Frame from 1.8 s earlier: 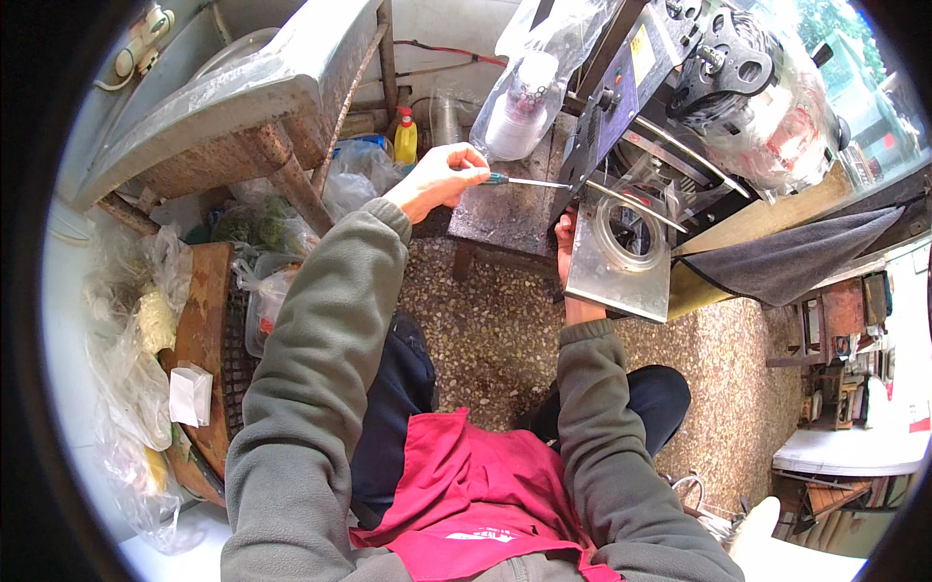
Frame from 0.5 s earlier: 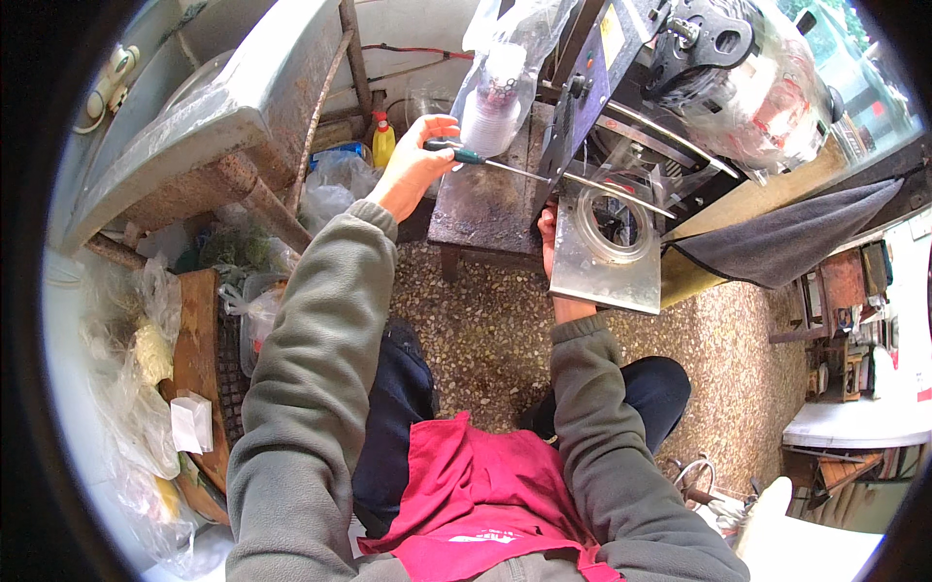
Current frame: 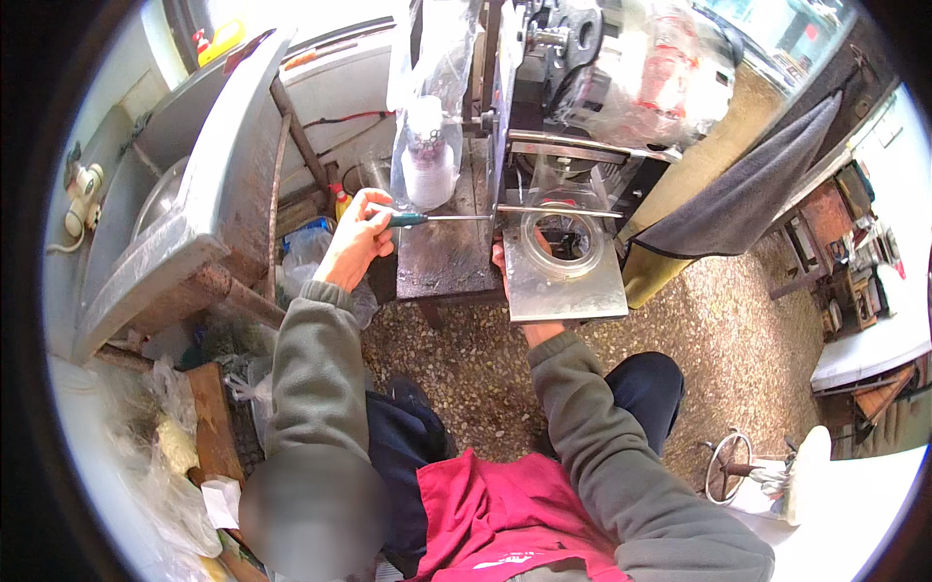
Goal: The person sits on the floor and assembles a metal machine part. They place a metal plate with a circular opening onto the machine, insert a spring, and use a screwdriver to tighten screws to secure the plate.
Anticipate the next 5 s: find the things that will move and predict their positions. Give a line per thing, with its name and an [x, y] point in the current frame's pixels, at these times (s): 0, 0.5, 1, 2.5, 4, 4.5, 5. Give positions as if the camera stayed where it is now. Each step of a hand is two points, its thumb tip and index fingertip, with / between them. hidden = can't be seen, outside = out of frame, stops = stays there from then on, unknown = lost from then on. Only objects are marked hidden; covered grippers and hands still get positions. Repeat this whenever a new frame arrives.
left hand: [386, 208]/[389, 202] [394, 219]/[398, 213] [397, 220]/[406, 212] [391, 212]/[394, 212] [395, 211]/[400, 212] [391, 217]/[397, 207] [394, 215]/[396, 223]
right hand: [529, 228]/[510, 223] [522, 228]/[509, 218] [520, 234]/[515, 219] [530, 232]/[518, 224] [536, 229]/[524, 217] [449, 230]/[446, 229] [443, 219]/[443, 213]

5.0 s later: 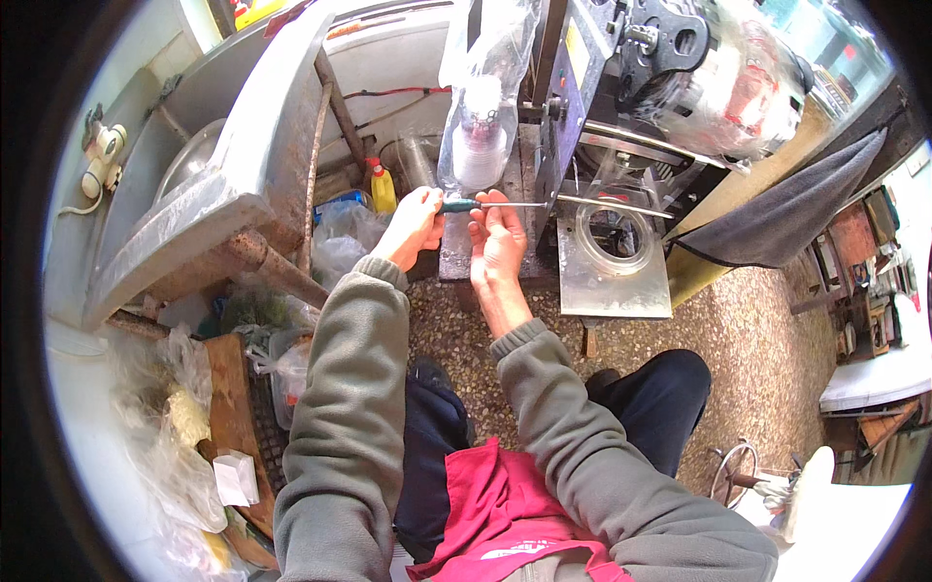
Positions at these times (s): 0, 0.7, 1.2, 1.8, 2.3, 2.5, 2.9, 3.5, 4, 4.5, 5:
green-handled screwdriver: [479, 205] [481, 204] [481, 205] [485, 209] [483, 207] [483, 205] [483, 209] [484, 211] [483, 205] [482, 207] [459, 213]
metal plate with circular opening: [613, 256] [613, 256] [613, 256] [613, 256] [613, 256] [613, 256] [613, 256] [613, 256] [613, 256] [609, 256] [603, 181]
left hand: [441, 193]/[442, 202] [449, 202]/[447, 197] [449, 203]/[447, 201] [449, 202]/[447, 206] [443, 197]/[445, 205] [443, 196]/[443, 202] [451, 207]/[446, 212] [456, 204]/[451, 219] [472, 204]/[471, 216] [467, 214]/[468, 203] [447, 219]/[451, 228]
right hand: [491, 201]/[491, 196] [496, 193]/[497, 191] [492, 195]/[490, 190] [497, 199]/[494, 192] [493, 197]/[491, 191] [495, 198]/[493, 190] [501, 198]/[497, 194] [502, 202]/[498, 197] [562, 333]/[549, 307] [647, 309]/[629, 307] [627, 338]/[607, 328]

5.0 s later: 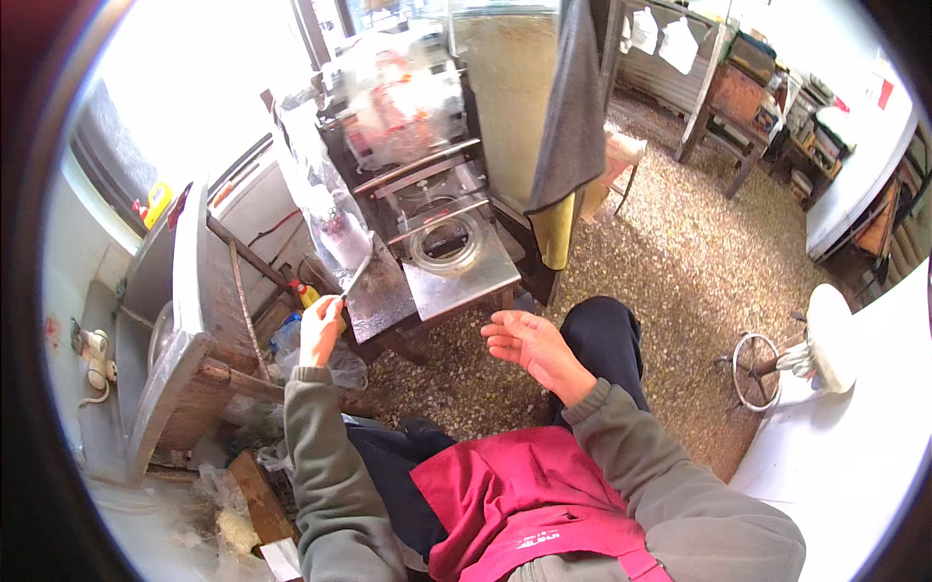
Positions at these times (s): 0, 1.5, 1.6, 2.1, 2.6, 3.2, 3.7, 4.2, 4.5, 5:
green-handled screwdriver: [347, 291] [404, 346] [420, 339] [469, 329] [579, 193] [549, 250] [576, 227] [585, 238] [542, 253] [524, 260]
left hand: [341, 300]/[348, 304] [414, 367]/[414, 353] [429, 359]/[429, 345] [474, 342]/[472, 335] [416, 327]/[407, 309] [416, 321]/[417, 307] [401, 331]/[398, 312] [417, 368]/[408, 373] [409, 376]/[403, 381] [393, 387]/[404, 354]
right hand: [506, 313]/[494, 314] [467, 262]/[458, 257] [452, 310]/[443, 303] [487, 361]/[480, 325] [600, 222]/[594, 198] [560, 262]/[560, 248] [577, 241]/[574, 238] [589, 237]/[579, 237] [546, 256]/[535, 260] [530, 278]/[528, 257]

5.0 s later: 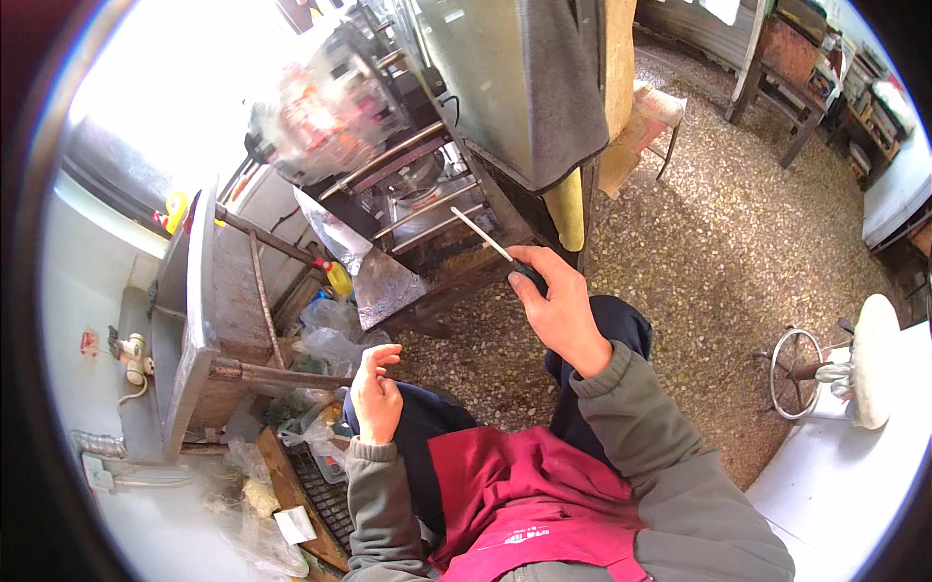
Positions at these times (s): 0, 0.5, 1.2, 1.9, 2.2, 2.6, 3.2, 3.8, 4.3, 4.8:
green-handled screwdriver: [510, 258] [548, 149] [529, 171] [481, 154] [482, 162] [483, 161] [474, 142] [479, 170] [673, 178] [644, 165]
left hand: [386, 381]/[394, 350] [447, 307]/[457, 297] [440, 296]/[448, 283] [412, 317]/[424, 309] [374, 314]/[375, 296] [302, 247]/[287, 224] [304, 253]/[288, 222] [314, 313]/[296, 277] [402, 363]/[402, 342] [419, 328]/[428, 320]
right hand: [516, 279]/[515, 254] [566, 167]/[556, 148] [532, 185]/[531, 170] [509, 161]/[487, 149] [506, 172]/[490, 160] [509, 171]/[489, 157] [516, 145]/[474, 138] [525, 185]/[484, 164] [667, 181]/[663, 170] [619, 171]/[615, 168]

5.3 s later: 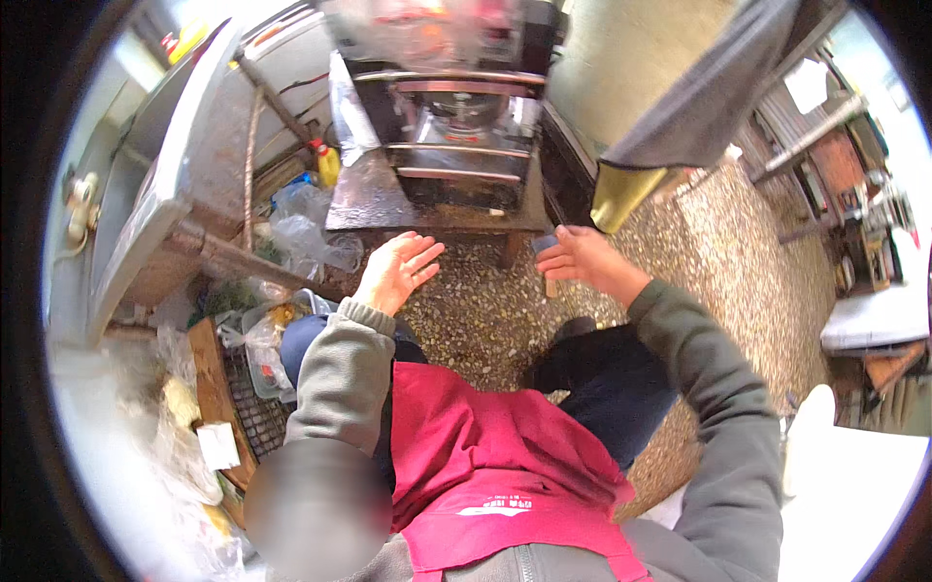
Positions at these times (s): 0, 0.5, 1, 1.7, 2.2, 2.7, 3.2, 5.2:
left hand: [411, 238]/[415, 235] [378, 227]/[391, 227] [307, 279]/[314, 258] [340, 339]/[329, 321] [380, 340]/[372, 320] [385, 347]/[380, 328] [381, 348]/[380, 326] [334, 308]/[333, 295]
right hand: [560, 226]/[551, 236] [540, 213]/[552, 208] [547, 196]/[546, 196] [552, 176]/[551, 179] [553, 155]/[548, 156] [550, 191]/[546, 193] [582, 296]/[584, 291] [341, 25]/[347, 24]

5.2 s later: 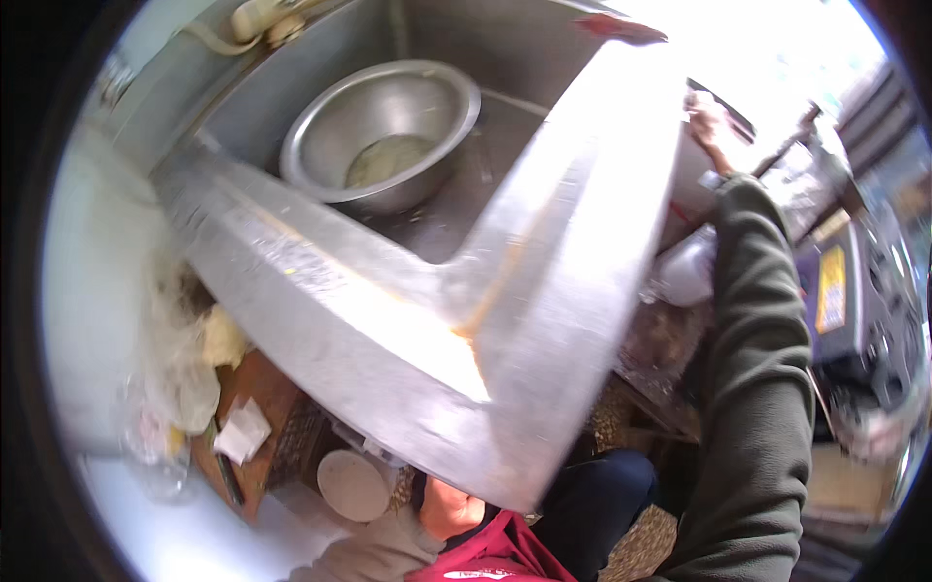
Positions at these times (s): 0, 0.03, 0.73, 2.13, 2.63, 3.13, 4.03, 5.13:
white lidded plastic bucket: [355, 485] [355, 485] [355, 485] [361, 475] [365, 521] [599, 384] [668, 310] [683, 300]
left hand: [489, 478]/[500, 471] [488, 473]/[498, 463] [504, 474]/[503, 469] [333, 483]/[335, 474] [323, 536]/[319, 518] [514, 371]/[535, 335] [633, 282]/[627, 282] [653, 268]/[649, 276]
right hand: [693, 144]/[696, 148] [692, 143]/[695, 148] [701, 155]/[701, 155] [383, 466]/[392, 448] [394, 496]/[405, 496] [692, 408]/[688, 389] [660, 405]/[665, 387] [627, 422]/[628, 413]

